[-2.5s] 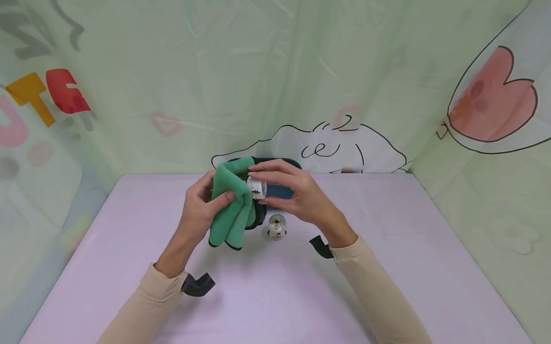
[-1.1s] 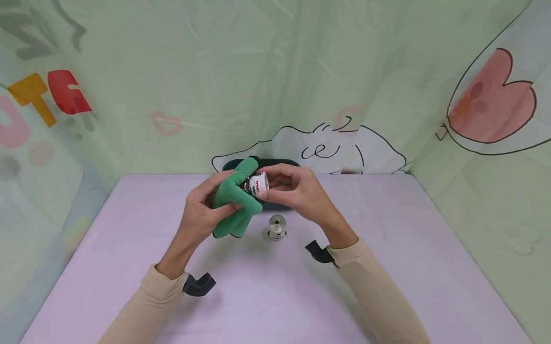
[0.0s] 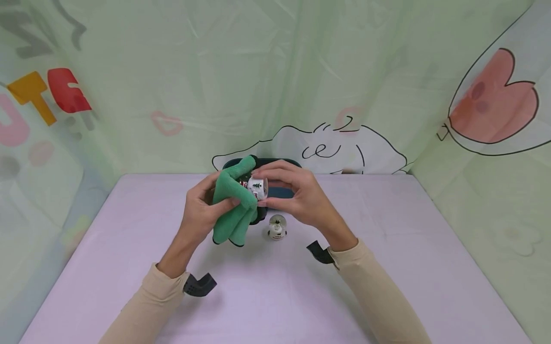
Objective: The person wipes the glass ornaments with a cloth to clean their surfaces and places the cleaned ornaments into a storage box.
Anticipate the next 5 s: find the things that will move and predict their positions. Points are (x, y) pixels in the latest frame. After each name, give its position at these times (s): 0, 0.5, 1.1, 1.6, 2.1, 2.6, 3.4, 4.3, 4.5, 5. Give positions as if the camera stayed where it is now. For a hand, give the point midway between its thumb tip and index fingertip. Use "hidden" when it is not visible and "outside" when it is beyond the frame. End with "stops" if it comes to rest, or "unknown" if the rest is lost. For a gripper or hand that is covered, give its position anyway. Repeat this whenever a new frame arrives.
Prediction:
left hand: (250, 185) (247, 182) (248, 181) (250, 184) (253, 188) (258, 193) (249, 186) stops

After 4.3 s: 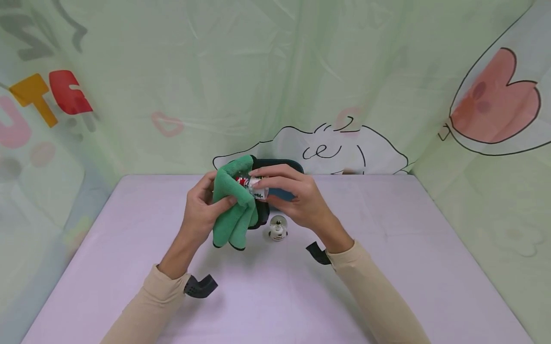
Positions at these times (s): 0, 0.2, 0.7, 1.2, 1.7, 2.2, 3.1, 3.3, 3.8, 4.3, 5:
right hand: (272, 192) (270, 192) (270, 188) (273, 188) (271, 191) (270, 192) (271, 192) (271, 192) (274, 189) (273, 186) (267, 181)

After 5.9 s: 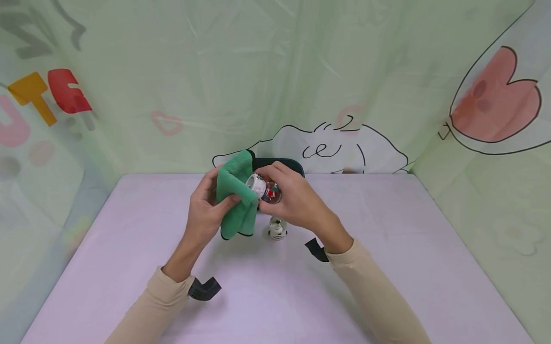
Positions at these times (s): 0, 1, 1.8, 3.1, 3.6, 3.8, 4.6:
snow globe with red figure: (263, 189) (255, 184) (259, 177) (257, 187) (255, 181) stops

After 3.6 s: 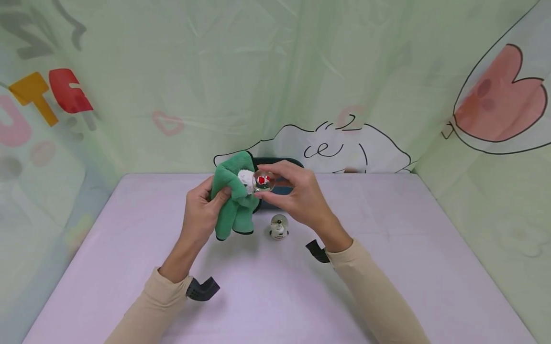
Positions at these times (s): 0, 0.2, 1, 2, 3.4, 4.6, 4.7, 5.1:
green cleaning cloth: (234, 196) (235, 197) (235, 200) (236, 205) (215, 216) (189, 225) (186, 225) (181, 226)
snow globe with red figure: (257, 181) (256, 179) (256, 182) (266, 174) (271, 172) (254, 171) stops
left hand: (246, 184) (248, 184) (248, 185) (247, 194) (232, 200) (208, 210) (205, 211) (199, 211)
right hand: (271, 182) (271, 180) (270, 186) (282, 174) (283, 168) (264, 167) stops

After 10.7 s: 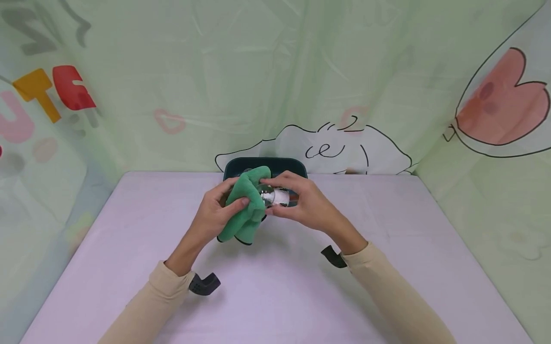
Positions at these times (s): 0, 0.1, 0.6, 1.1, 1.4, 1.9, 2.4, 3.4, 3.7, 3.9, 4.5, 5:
snow globe with green tree: (274, 196) (272, 196) (268, 189) (264, 186) stops
left hand: (261, 190) (260, 189) (258, 187) (254, 184) (254, 181) (259, 184) stops
right hand: (277, 198) (278, 197) (283, 192) (280, 188) (281, 191) (279, 192) (280, 186) (278, 189) stops

